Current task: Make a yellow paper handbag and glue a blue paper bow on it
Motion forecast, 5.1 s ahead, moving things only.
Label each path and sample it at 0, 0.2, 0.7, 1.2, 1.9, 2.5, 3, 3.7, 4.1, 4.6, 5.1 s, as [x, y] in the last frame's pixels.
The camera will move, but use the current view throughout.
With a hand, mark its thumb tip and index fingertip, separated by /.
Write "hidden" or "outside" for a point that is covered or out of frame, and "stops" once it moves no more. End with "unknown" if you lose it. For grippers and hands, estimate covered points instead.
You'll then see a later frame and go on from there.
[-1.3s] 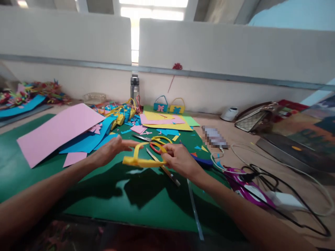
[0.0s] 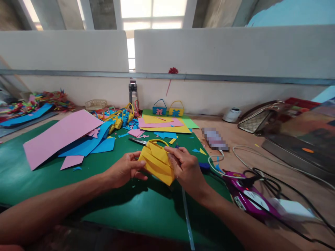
yellow paper handbag: [157, 164] [155, 168] [151, 166] [145, 162] [145, 166] [149, 164] [144, 179] [139, 174] [141, 176] [139, 176] [139, 174]
left hand: [150, 163]/[153, 156] [151, 168]/[156, 163] [151, 170]/[155, 166] [150, 169]/[155, 161] [144, 154]/[155, 159] [138, 169]/[157, 160] [146, 163]/[160, 163] [144, 158]/[152, 153] [146, 171]/[156, 155] [145, 173]/[154, 159] unknown
right hand: [169, 152]/[161, 149] [167, 154]/[159, 151] [160, 162]/[154, 155] [149, 176]/[150, 158] [159, 167]/[152, 164] [166, 163]/[155, 157] [158, 170]/[147, 168] [148, 176]/[140, 172] [143, 181]/[146, 181] [143, 185]/[150, 186] [147, 180]/[149, 184]

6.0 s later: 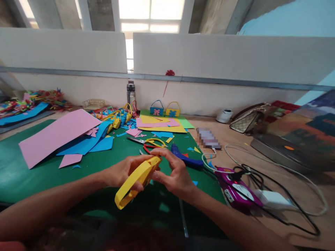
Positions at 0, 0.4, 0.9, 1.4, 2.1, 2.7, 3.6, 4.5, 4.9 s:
yellow paper handbag: [142, 178] [146, 174] [145, 174] [146, 173] [140, 173] [134, 157] [137, 159] [139, 170] [149, 159]
left hand: [146, 190]/[159, 163] [146, 182]/[155, 154] [144, 183]/[155, 155] [144, 181]/[153, 155] [144, 173]/[151, 144] [138, 146]/[139, 147] [143, 153]/[146, 151] [144, 151]/[156, 170] [137, 146]/[150, 155]
right hand: [150, 171]/[151, 154] [153, 175]/[154, 160] [154, 182]/[151, 174] [155, 177]/[155, 159] [153, 174]/[152, 150] [142, 172]/[143, 150] [140, 173]/[141, 152] [151, 160]/[147, 157] [160, 150]/[156, 151]

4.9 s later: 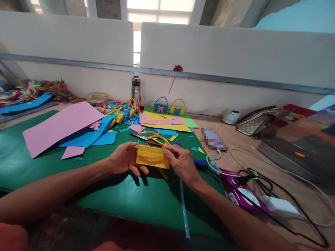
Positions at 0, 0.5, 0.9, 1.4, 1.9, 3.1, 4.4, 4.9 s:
yellow paper handbag: [152, 157] [148, 160] [147, 159] [146, 162] [132, 134] [131, 146] [136, 145] [136, 145]
left hand: [141, 143]/[154, 153] [144, 147]/[151, 155] [143, 146]/[151, 154] [148, 149]/[152, 156] [124, 126]/[133, 129] [123, 149]/[121, 146] [126, 161]/[120, 168] [125, 159]/[118, 166]
right hand: [165, 149]/[160, 149] [155, 160]/[152, 149] [158, 160]/[153, 149] [158, 159]/[150, 152] [173, 142]/[174, 131] [156, 151]/[152, 150] [173, 139]/[176, 138] unknown

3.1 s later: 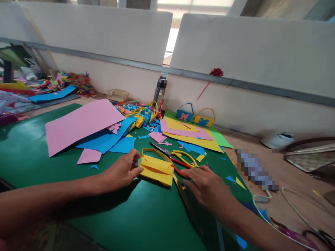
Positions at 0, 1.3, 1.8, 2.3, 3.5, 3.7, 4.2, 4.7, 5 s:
small blue paper rectangle: [196, 149] [196, 149] [196, 149] [194, 147] [198, 204] [204, 227] [177, 226] [171, 224] [172, 220]
left hand: [144, 168]/[141, 163] [147, 186]/[138, 195] [145, 183]/[137, 191] [147, 185]/[138, 192] [156, 195]/[159, 194] [158, 186]/[160, 185] [163, 222]/[170, 227] [162, 237]/[156, 230] [164, 236]/[163, 229]
right hand: [184, 178]/[178, 176] [204, 164]/[207, 162] unknown

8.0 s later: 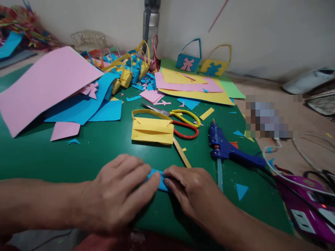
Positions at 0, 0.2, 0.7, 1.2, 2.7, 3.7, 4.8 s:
small blue paper rectangle: [158, 179] [154, 178] [153, 178] [153, 178] [155, 177] [164, 182] [159, 180]
left hand: [147, 197]/[159, 179] [158, 228]/[160, 199] [150, 222]/[159, 204] [158, 236]/[160, 201] [163, 228]/[163, 187] [167, 230]/[166, 183] [145, 222]/[149, 175]
right hand: [166, 176]/[164, 183] [163, 177]/[165, 186] [165, 173]/[164, 183] [165, 173]/[169, 186] [168, 177]/[168, 188] [182, 188]/[182, 202] [187, 195]/[168, 177]

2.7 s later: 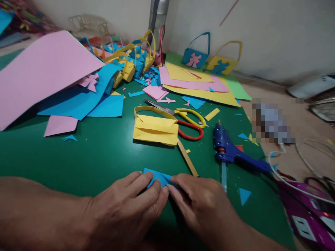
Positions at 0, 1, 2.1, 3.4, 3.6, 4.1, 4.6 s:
small blue paper rectangle: [158, 179] [167, 185] [162, 183] [165, 184] [165, 184] [160, 183] [159, 182]
left hand: [166, 235]/[167, 191] [170, 237]/[169, 186] [147, 228]/[152, 177] outside/[167, 198] outside/[172, 199] [136, 216]/[146, 190] [141, 196]/[140, 186]
right hand: [172, 180]/[171, 191] [186, 193]/[185, 206] [191, 200]/[171, 180] [189, 210]/[170, 193] [195, 212]/[175, 196] [196, 212]/[174, 197] [178, 205]/[176, 210]

